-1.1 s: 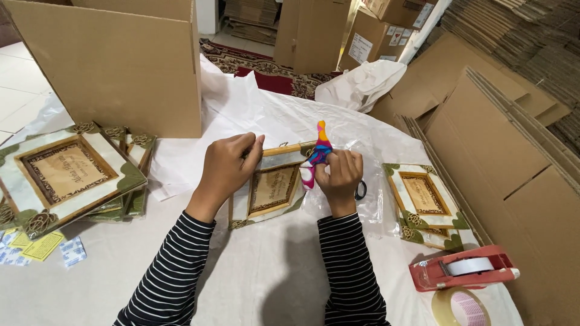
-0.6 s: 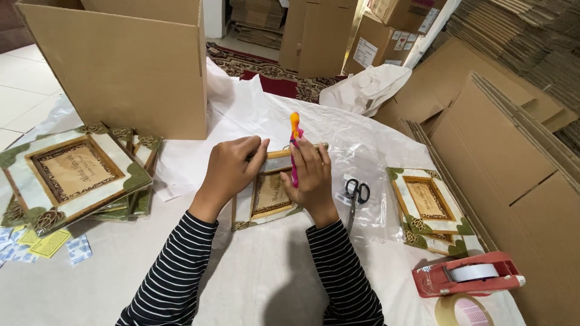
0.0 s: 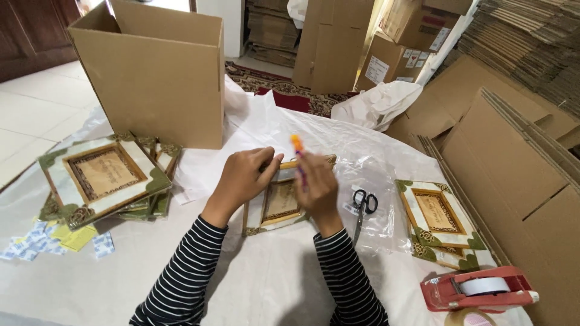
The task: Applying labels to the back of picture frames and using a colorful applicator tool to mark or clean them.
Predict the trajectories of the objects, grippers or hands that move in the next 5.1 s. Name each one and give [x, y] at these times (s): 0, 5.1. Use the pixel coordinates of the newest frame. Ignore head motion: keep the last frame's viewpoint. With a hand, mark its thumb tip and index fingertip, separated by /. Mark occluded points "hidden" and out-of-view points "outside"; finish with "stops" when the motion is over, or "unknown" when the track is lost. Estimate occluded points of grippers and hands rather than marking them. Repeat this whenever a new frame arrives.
multicolored wiping cloth: [299, 159] [294, 173]
right hand: [298, 171]/[297, 157] [287, 177]/[289, 157]

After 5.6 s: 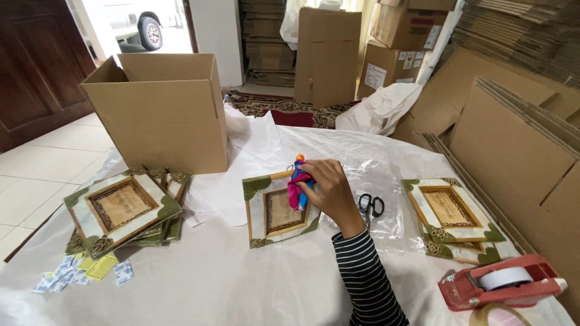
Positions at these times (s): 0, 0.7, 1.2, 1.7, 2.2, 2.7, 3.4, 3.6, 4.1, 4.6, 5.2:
multicolored wiping cloth: [297, 185] [297, 183] [297, 182] [304, 181] [300, 184] [273, 200] [276, 206] [284, 204] [293, 181] [333, 174] [319, 191]
right hand: [297, 184]/[297, 168] [300, 180]/[296, 166] [301, 181]/[293, 168] [310, 179]/[316, 164] [303, 180]/[301, 174] [277, 195]/[273, 190] [278, 201]/[274, 196] [283, 199]/[282, 192] [298, 177]/[291, 172] [338, 167]/[337, 160] [322, 188]/[321, 180]

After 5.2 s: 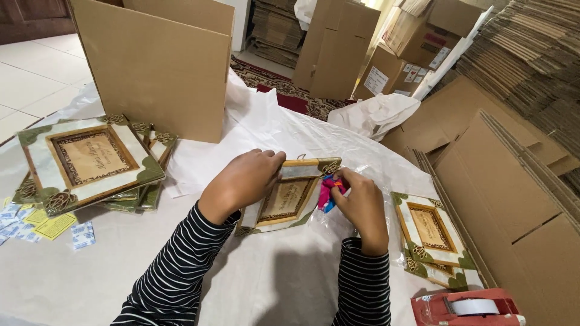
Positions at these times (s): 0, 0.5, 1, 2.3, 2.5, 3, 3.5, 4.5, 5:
multicolored wiping cloth: [330, 192] [359, 185] [341, 183] [319, 180] stops
right hand: [334, 190]/[334, 181] [366, 173]/[365, 173] [338, 179]/[336, 167] [317, 177]/[310, 165] [311, 178]/[304, 165] stops

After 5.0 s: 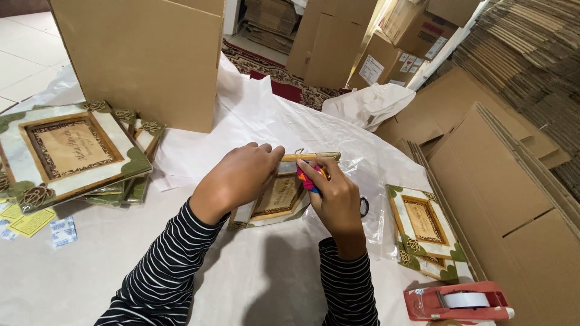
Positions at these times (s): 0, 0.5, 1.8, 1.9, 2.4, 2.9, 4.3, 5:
multicolored wiping cloth: [310, 177] [320, 174] [268, 181] [271, 176] [244, 196] [232, 222] [256, 225] [262, 218]
left hand: [271, 172]/[273, 163] [272, 173]/[274, 163] [250, 175]/[257, 161] [247, 175]/[259, 159] [245, 176]/[255, 158] [243, 169]/[255, 145] [239, 163]/[251, 145] [242, 167]/[257, 145]
right hand: [308, 180]/[299, 164] [319, 173]/[318, 165] [271, 188]/[268, 188] [276, 184]/[272, 183] [247, 201]/[246, 203] [240, 217]/[240, 218] [258, 213]/[260, 216] [270, 223]/[273, 224]

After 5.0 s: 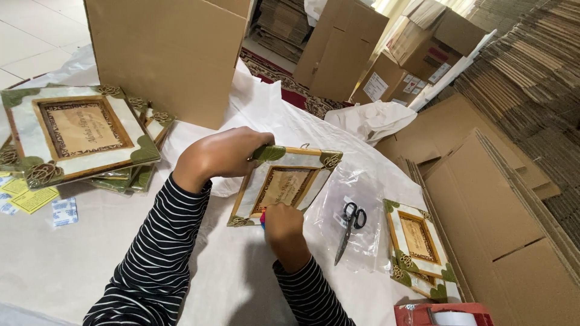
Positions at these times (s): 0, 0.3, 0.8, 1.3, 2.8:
multicolored wiping cloth: [264, 218] [278, 213] [276, 219] [273, 189] [287, 189]
right hand: [271, 224]/[275, 225] [279, 222]/[288, 218] [266, 234]/[272, 221] [266, 202]/[267, 181] [283, 198]/[285, 192]

